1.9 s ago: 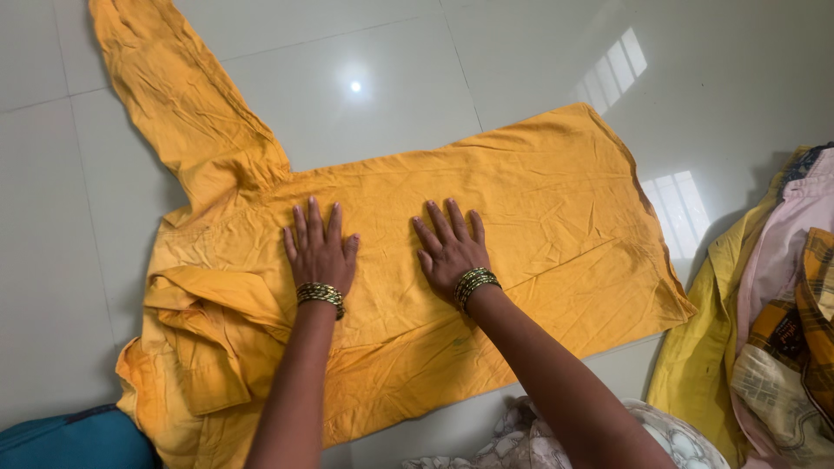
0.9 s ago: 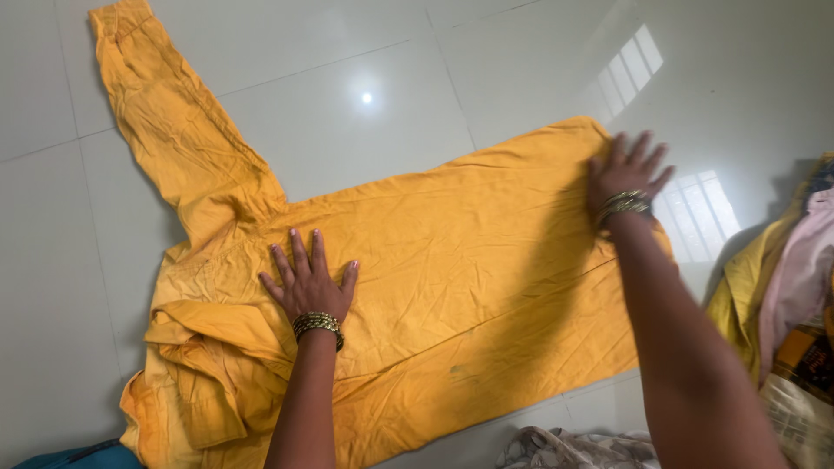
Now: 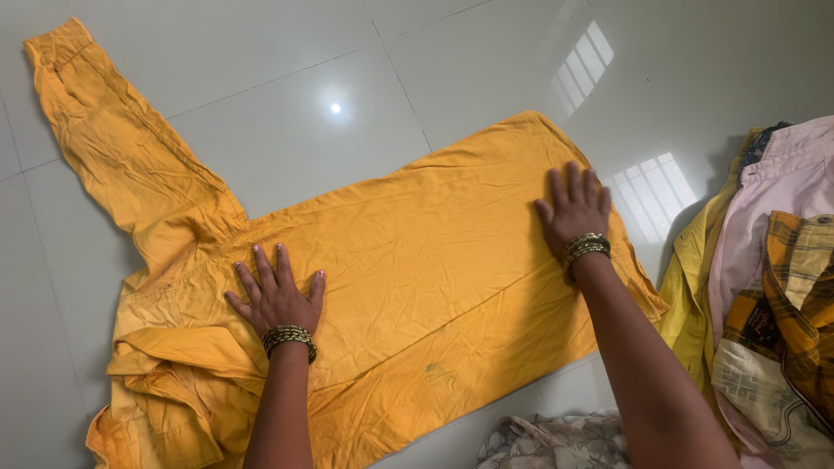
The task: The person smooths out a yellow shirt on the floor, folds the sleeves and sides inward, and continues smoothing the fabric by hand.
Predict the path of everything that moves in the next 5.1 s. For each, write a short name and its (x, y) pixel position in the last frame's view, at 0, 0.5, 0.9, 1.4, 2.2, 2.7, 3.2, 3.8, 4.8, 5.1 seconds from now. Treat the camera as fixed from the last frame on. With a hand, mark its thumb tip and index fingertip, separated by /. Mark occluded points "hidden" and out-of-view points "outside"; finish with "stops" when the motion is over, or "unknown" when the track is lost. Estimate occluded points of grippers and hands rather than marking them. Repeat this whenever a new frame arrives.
left hand: (320, 274)/(278, 246) (316, 277)/(276, 247) (317, 276)/(276, 248) (314, 275)/(273, 247) (314, 273)/(271, 245) (315, 273)/(274, 244) (311, 273)/(270, 245) (313, 280)/(285, 258) (332, 402)/(279, 392) (349, 425)/(293, 410)
right hand: (536, 200)/(553, 168) (309, 286)/(308, 241) (384, 195)/(395, 154) (524, 133)/(545, 103) (474, 243)/(483, 201) (398, 237)/(411, 197) (373, 200)/(375, 161) (461, 247)/(471, 205) (574, 290)/(615, 275) (459, 367)/(475, 318)

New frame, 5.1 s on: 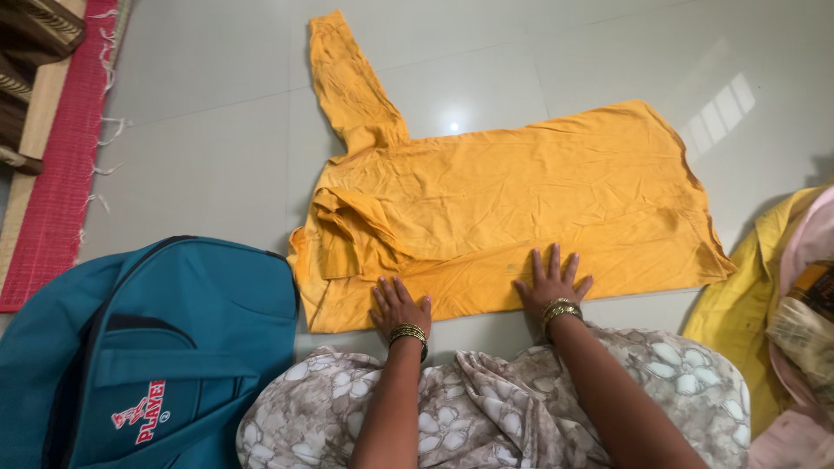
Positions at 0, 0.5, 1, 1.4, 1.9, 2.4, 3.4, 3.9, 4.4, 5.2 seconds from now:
yellow long-sleeved shirt: (482, 212) (482, 212) (482, 212) (465, 206) (459, 210) (446, 219) (446, 219) (442, 221) (445, 220) (464, 214)
left hand: (426, 296)/(390, 274) (334, 307)/(318, 307) (332, 281)/(319, 284) (354, 282)/(324, 241) (255, 226)/(254, 230) (301, 266)/(314, 256) (432, 330)/(441, 332) (363, 288)/(361, 292) (342, 254)/(380, 256) (344, 271)/(347, 276)
right hand: (518, 280)/(538, 247) (512, 307)/(538, 257) (510, 315)/(533, 256) (508, 316)/(531, 257) (508, 318)/(532, 258) (497, 300)/(513, 244) (455, 323)/(460, 310) (347, 178)/(346, 165) (443, 304)/(438, 312) (615, 279)/(590, 273)

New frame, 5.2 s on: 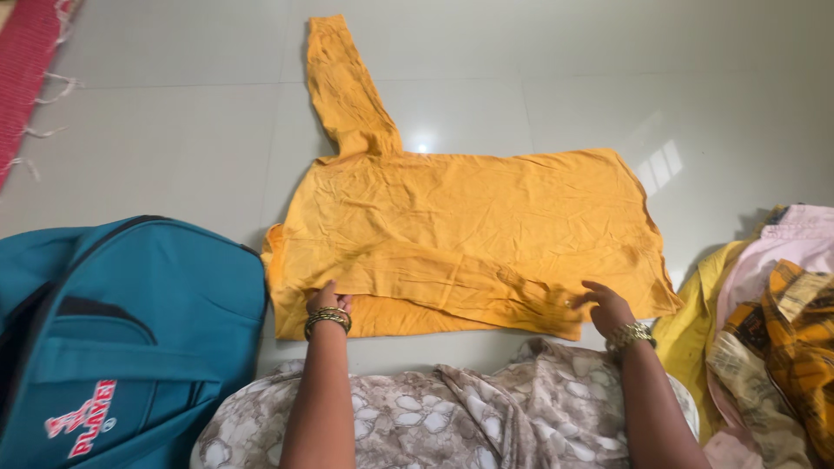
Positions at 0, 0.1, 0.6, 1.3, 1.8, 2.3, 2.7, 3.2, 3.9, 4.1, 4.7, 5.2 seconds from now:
left hand: (332, 280)/(334, 286) (340, 277)/(340, 284) (340, 277)/(337, 280) (334, 320)/(312, 317) (365, 266)/(375, 261) (368, 279)/(374, 273) (361, 272)/(354, 265) (323, 306)/(310, 286) (369, 278)/(350, 260) (341, 268)/(331, 273) (302, 317)/(295, 309) (400, 290)/(391, 288)
right hand: (595, 308)/(574, 301) (580, 303)/(575, 294) (552, 302)/(566, 294) (568, 284)/(576, 278) (561, 292)/(570, 290) (565, 295)/(566, 291) (572, 301)/(571, 293) (571, 300)/(567, 292) (571, 302)/(568, 295) (573, 306)/(569, 293) (564, 296)/(571, 298) (565, 299)/(568, 292)

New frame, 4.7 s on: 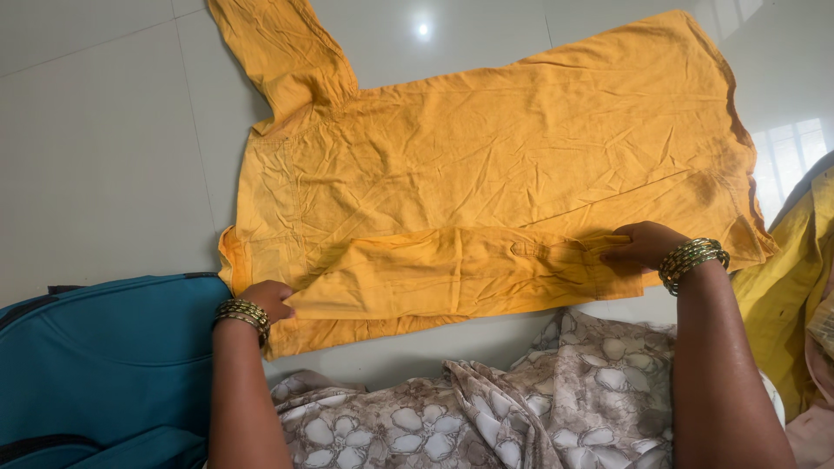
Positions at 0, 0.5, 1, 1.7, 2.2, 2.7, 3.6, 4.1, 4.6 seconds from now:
yellow long-sleeved shirt: (459, 186) (459, 188) (453, 193) (458, 190) (462, 200) (468, 199) (468, 199) (471, 193) (477, 197)
left hand: (299, 313)/(292, 303) (392, 289)/(383, 286) (350, 295)/(335, 314) (448, 261)/(423, 226) (421, 260)/(404, 253) (380, 251)/(348, 225) (330, 281)/(290, 275) (309, 280)/(317, 295) (304, 309)/(307, 311)
right hand: (603, 256)/(613, 252) (604, 259)/(609, 243) (609, 246)/(616, 234) (510, 284)/(514, 268) (509, 260)/(514, 257) (492, 264)/(502, 224) stops

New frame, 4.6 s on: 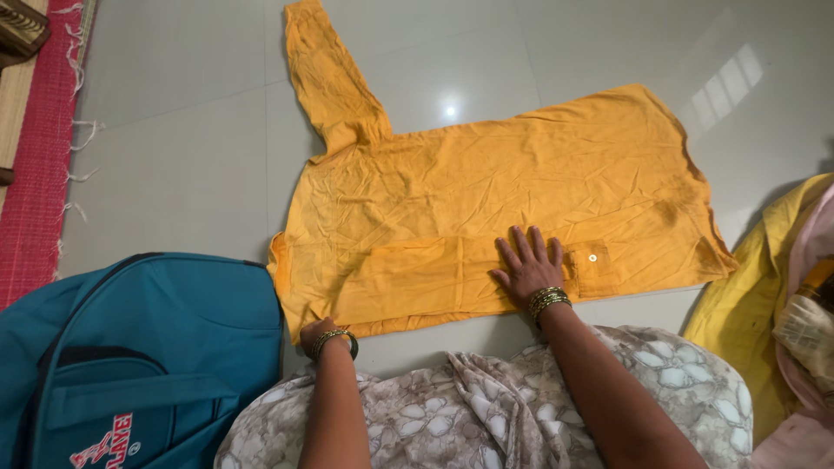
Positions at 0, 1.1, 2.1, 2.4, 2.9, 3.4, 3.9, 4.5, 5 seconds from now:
yellow long-sleeved shirt: (474, 215) (450, 199) stops
left hand: (322, 316)/(325, 318) (348, 278)/(316, 271) (387, 256)/(360, 239) (379, 250)/(359, 232) (402, 265)/(384, 238) (394, 270)/(373, 244) stops
right hand: (492, 268)/(501, 235) (487, 268)/(495, 237) (506, 235)/(520, 208) (553, 225)/(570, 199) (624, 206)/(653, 189) (633, 202)/(657, 183) (459, 246)/(460, 216) (572, 164)/(601, 140) (483, 149)/(494, 120)

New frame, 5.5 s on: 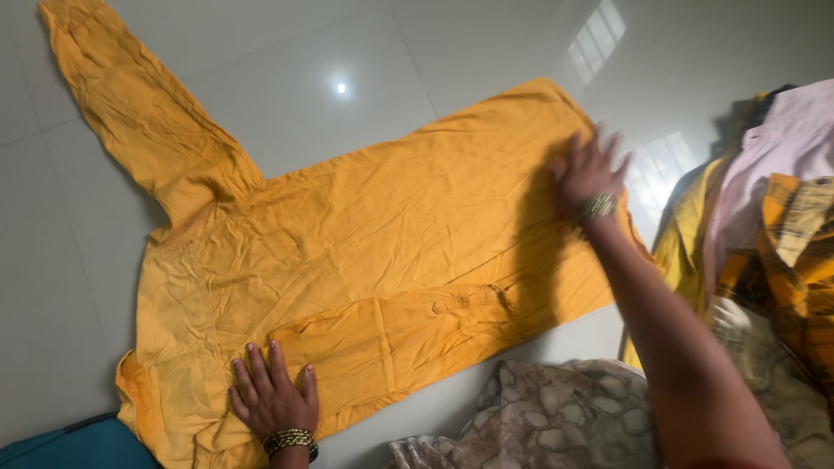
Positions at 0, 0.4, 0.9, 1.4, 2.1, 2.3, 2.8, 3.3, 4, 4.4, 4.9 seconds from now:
left hand: (309, 367)/(272, 341) (336, 353)/(310, 326) (356, 293)/(325, 261) (210, 301)/(168, 286) (249, 259)/(224, 228) (183, 284)/(148, 258) (266, 323)/(239, 290) (227, 311)/(200, 284) (244, 267)/(238, 255) (290, 235)/(267, 204) (289, 213)/(273, 194)
right hand: (552, 160)/(578, 130) (445, 344)/(435, 296) (450, 342)/(437, 300) (448, 343)/(435, 302) stops

